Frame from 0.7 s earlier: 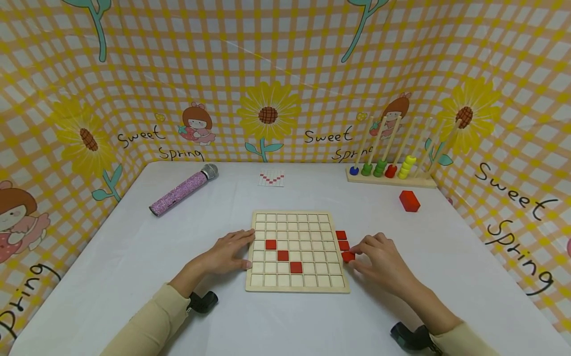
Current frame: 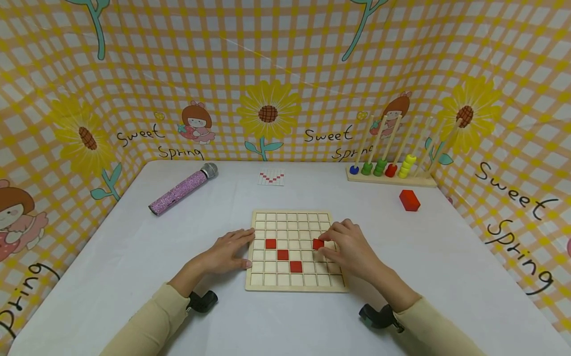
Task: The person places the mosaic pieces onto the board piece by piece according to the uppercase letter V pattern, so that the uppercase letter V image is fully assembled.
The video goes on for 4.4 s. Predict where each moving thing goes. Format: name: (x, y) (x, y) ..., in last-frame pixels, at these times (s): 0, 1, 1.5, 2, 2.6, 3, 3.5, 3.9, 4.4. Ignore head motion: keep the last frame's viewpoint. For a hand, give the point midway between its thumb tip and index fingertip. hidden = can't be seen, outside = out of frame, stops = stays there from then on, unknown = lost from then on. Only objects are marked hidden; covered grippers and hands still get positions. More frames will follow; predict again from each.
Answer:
red square mosaic tile: (319, 244) (287, 235) (277, 233) (268, 231) (262, 232) stops
right hand: (334, 244) (303, 236) (293, 234) (284, 232) (278, 232) (277, 232) (276, 232) (277, 233) (291, 228)

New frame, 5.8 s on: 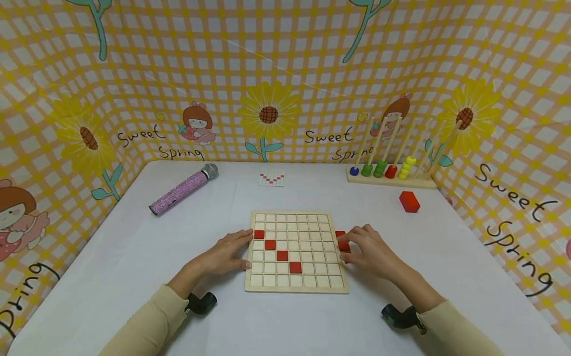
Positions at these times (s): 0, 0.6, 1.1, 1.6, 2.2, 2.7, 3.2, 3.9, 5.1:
red square mosaic tile: (346, 258) (348, 257) (350, 258) (350, 259) (350, 258) (336, 259) (323, 257) (312, 256) (307, 256)
right hand: (353, 248) (360, 256) (365, 258) (367, 258) (367, 257) (353, 259) (340, 256) (328, 255) (324, 255)

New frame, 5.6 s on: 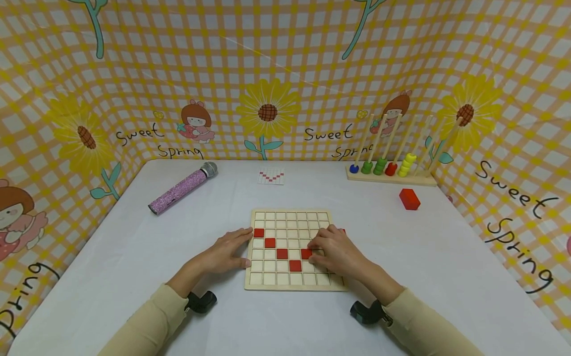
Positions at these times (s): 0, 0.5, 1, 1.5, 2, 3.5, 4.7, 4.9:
red square mosaic tile: (343, 243) (343, 243) (343, 243) (343, 243) (344, 244) (344, 244) (324, 243) (323, 244)
right hand: (324, 253) (337, 244) (351, 242) (356, 242) (358, 244) (362, 245) (344, 244) (341, 243)

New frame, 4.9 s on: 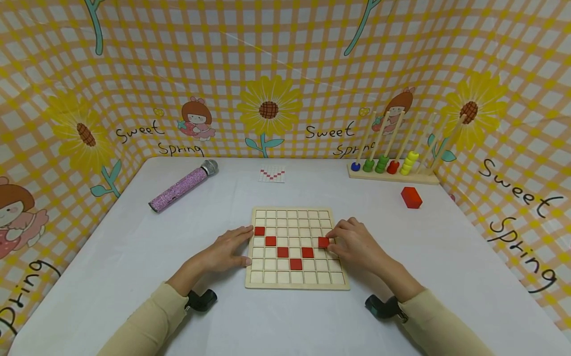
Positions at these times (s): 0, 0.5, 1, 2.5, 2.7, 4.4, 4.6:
right hand: (342, 242) (338, 241) (337, 241) (349, 234) (351, 234) (360, 232) (360, 232)

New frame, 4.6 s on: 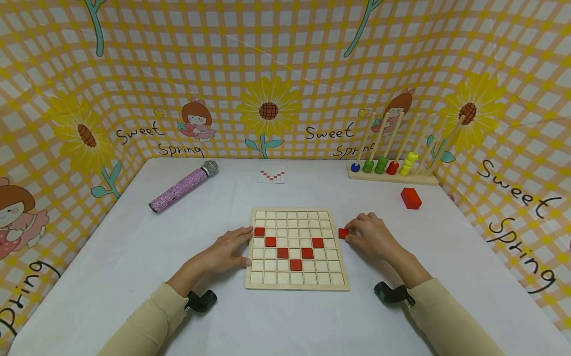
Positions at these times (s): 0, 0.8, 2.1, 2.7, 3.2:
red square mosaic tile: (344, 233) (336, 233) (328, 232) stops
right hand: (360, 233) (353, 232) (344, 232) stops

